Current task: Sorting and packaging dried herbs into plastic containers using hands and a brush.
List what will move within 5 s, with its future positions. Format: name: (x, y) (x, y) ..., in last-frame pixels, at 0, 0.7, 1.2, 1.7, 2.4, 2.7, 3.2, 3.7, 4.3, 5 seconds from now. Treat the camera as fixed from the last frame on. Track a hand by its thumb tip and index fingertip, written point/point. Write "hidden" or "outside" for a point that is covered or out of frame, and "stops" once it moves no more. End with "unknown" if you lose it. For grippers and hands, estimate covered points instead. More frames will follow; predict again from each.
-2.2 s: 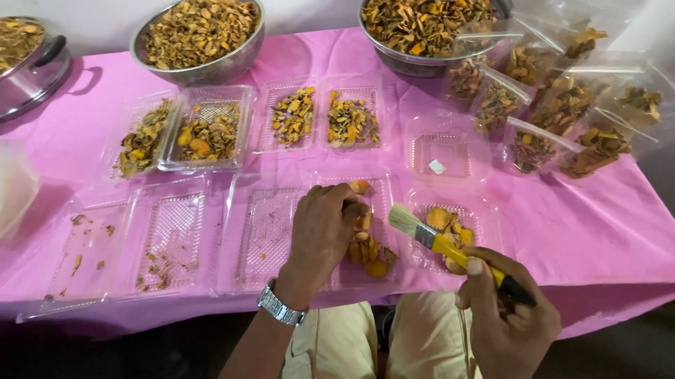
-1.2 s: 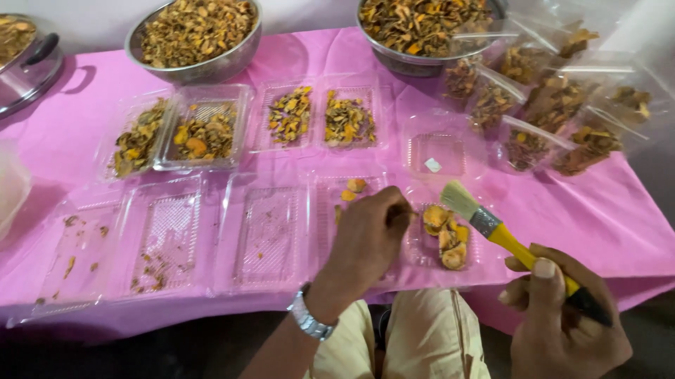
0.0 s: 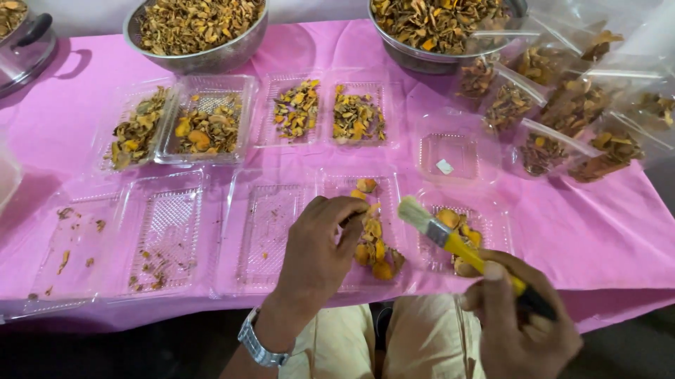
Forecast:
yellow-handled paintbrush: (464, 251) (574, 255) (504, 255) (432, 256) (552, 253) (577, 265) (494, 261) (427, 268) (581, 268) (493, 275)
yellow dried herb piece: hidden hidden hidden (366, 202) (444, 221) hidden hidden hidden hidden hidden
small dried herb piece: hidden hidden hidden hidden hidden hidden hidden (365, 213) (462, 217) hidden
left hand: (365, 222)/(368, 209) (401, 219)/(432, 203) (353, 237)/(368, 224) (369, 205)/(374, 208) (437, 230)/(440, 220) (412, 218)/(414, 213) (355, 225)/(358, 222) (369, 213)/(375, 209) (452, 218)/(455, 216) (374, 233)/(375, 231)
right hand: (489, 271)/(484, 256) (618, 265)/(599, 261) (536, 265)/(528, 256) (460, 281)/(457, 264) (591, 266)/(574, 259) (621, 277)/(600, 271) (523, 273)/(514, 263) (462, 290)/(455, 272) (631, 281)/(605, 276) (527, 286)/(514, 277)

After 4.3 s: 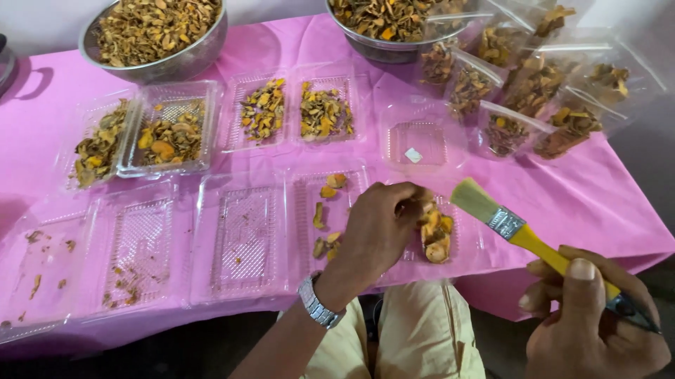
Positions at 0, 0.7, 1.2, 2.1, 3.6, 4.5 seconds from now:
yellow-handled paintbrush: (538, 246) (456, 261) (412, 261) (505, 244) (536, 257) (393, 270)
left hand: (417, 208)/(421, 205) (345, 229)/(345, 227) (337, 224)/(338, 222) (356, 273)/(363, 254) (383, 231)/(387, 217) (335, 229)/(339, 234)
right hand: (582, 255)/(561, 253) (488, 269)/(477, 261) (438, 279)/(435, 262) (543, 249)/(530, 247) (575, 267)/(558, 264) (424, 292)/(422, 277)

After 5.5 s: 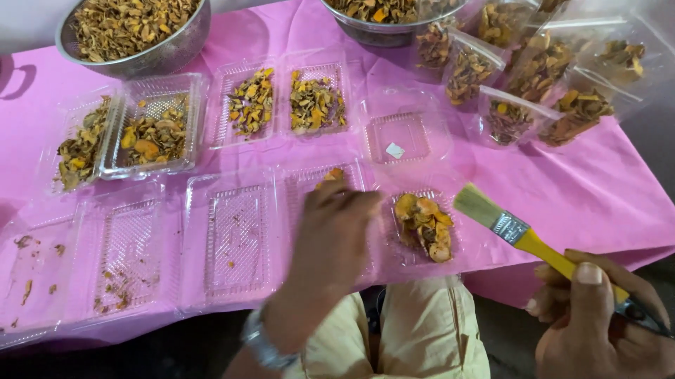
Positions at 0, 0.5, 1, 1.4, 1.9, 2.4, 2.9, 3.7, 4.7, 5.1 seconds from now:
yellow-handled paintbrush: (542, 251) (500, 247) (439, 264) (392, 277) (536, 254) (497, 251) (402, 266) (504, 245) (383, 282) (419, 268)
orange dried herb piece: hidden hidden hidden (323, 226) (413, 215) hidden hidden hidden hidden hidden
thin dried herb piece: hidden hidden hidden hidden hidden hidden (319, 230) (389, 217) hidden hidden
pale dried herb piece: hidden hidden hidden hidden hidden hidden hidden hidden (319, 229) (339, 230)
left hand: (369, 224)/(384, 204) (292, 284)/(330, 261) (323, 251)/(323, 250) (318, 230)/(326, 226) (404, 224)/(409, 216) (303, 262)/(320, 240) (318, 232)/(315, 232) (387, 228)/(392, 216) (312, 243)/(316, 237) (332, 244)/(338, 240)
right hand: (591, 258)/(572, 254) (545, 254)/(529, 251) (476, 273)/(467, 261) (416, 298)/(410, 283) (585, 269)/(560, 259) (546, 266)/(528, 254) (427, 285)/(421, 268) (549, 251)/(535, 247) (415, 300)/(410, 283) (438, 292)/(429, 279)

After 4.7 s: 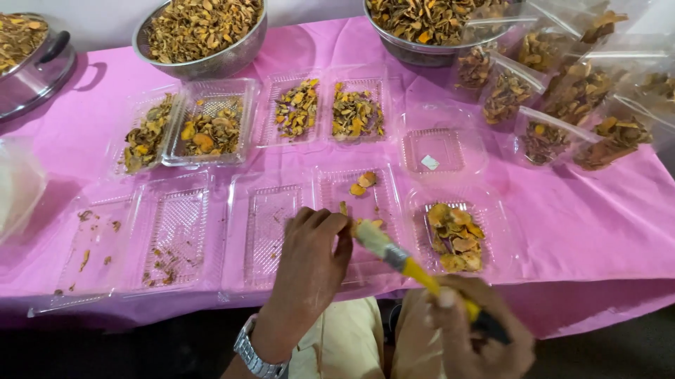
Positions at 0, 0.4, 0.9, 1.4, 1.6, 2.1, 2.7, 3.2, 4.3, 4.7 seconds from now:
yellow-handled paintbrush: (420, 275) (455, 265) (581, 264) (485, 263) (408, 269) (467, 264) (535, 261) (485, 261) (504, 269) (562, 270)
pale dried herb piece: (355, 225) (377, 225) hidden hidden hidden hidden hidden hidden hidden hidden
left hand: (348, 237)/(352, 233) (369, 238)/(376, 235) (396, 213)/(417, 194) (342, 220)/(347, 209) (346, 224)/(350, 214) (396, 230)/(400, 220) (360, 239)/(377, 225) (350, 237)/(354, 223) (407, 216)/(412, 204) (374, 231)/(382, 222)
right hand: (450, 292)/(445, 278) (472, 288)/(464, 276) (633, 277)/(617, 273) (515, 280)/(504, 269) (440, 284)/(435, 273) (511, 273)/(503, 265) (575, 265)/(561, 264) (514, 272)/(507, 263) (538, 286)/(526, 271) (604, 281)/(582, 280)

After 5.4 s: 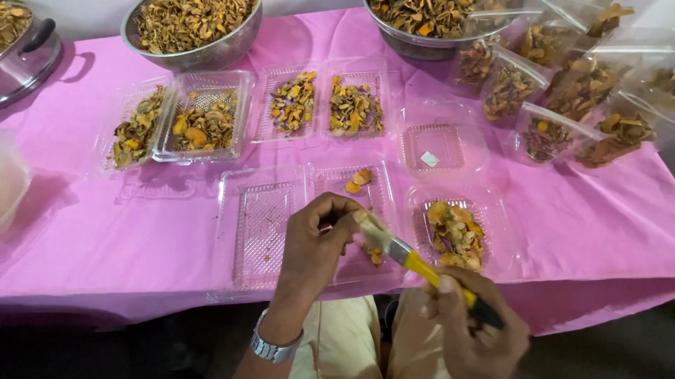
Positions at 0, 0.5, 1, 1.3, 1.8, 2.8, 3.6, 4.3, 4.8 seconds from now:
yellow-handled paintbrush: (422, 268) (570, 263) (552, 256) (504, 261) (437, 270) (537, 255) (446, 276) (570, 263) (536, 263)
left hand: (363, 219)/(366, 216) (442, 228)/(448, 221) (364, 262)/(379, 251) (388, 235)/(369, 236) (364, 219)/(368, 217) (353, 264)/(362, 256) (369, 225)/(372, 228) (355, 189)/(359, 179) (352, 188)/(350, 185)
right hand: (452, 286)/(446, 273) (615, 279)/(586, 271) (606, 272)/(585, 264) (548, 276)/(529, 266) (468, 283)/(459, 272) (587, 260)/(566, 257) (474, 289)/(468, 275) (623, 275)/(600, 271) (579, 269)/(562, 263)

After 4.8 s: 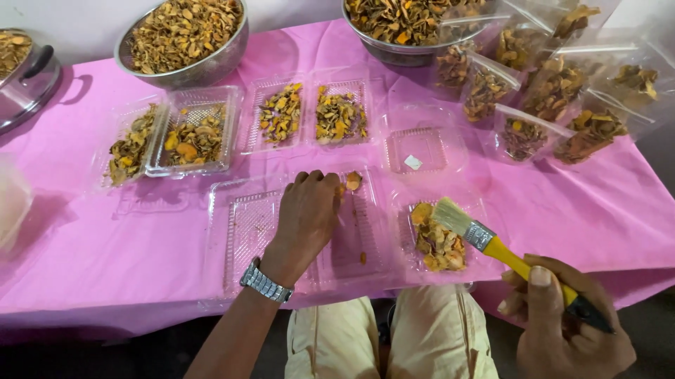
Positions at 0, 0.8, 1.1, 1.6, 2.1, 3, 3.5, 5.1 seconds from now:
yellow-handled paintbrush: (508, 258) (491, 268) (455, 254) (496, 256) (567, 257) (441, 270) (581, 258) (521, 289)
round orange dried slice: (341, 191) (352, 198) (357, 201) (401, 216) hidden hidden hidden hidden
tan-orange dried slice: (353, 181) (353, 181) (353, 181) (353, 181) (354, 181) (372, 218) hidden hidden
left hand: (337, 193)/(336, 190) (324, 190)/(334, 183) (352, 202)/(355, 211) (400, 219)/(402, 222) (343, 183)/(351, 173) (374, 214)/(383, 217) (443, 218)/(439, 229) (422, 241)/(419, 240)
right hand: (547, 262)/(534, 257) (528, 277)/(517, 270) (481, 284)/(478, 262) (524, 271)/(519, 255) (607, 270)/(590, 267) (477, 293)/(469, 274) (621, 272)/(604, 266) (564, 311)/(548, 298)

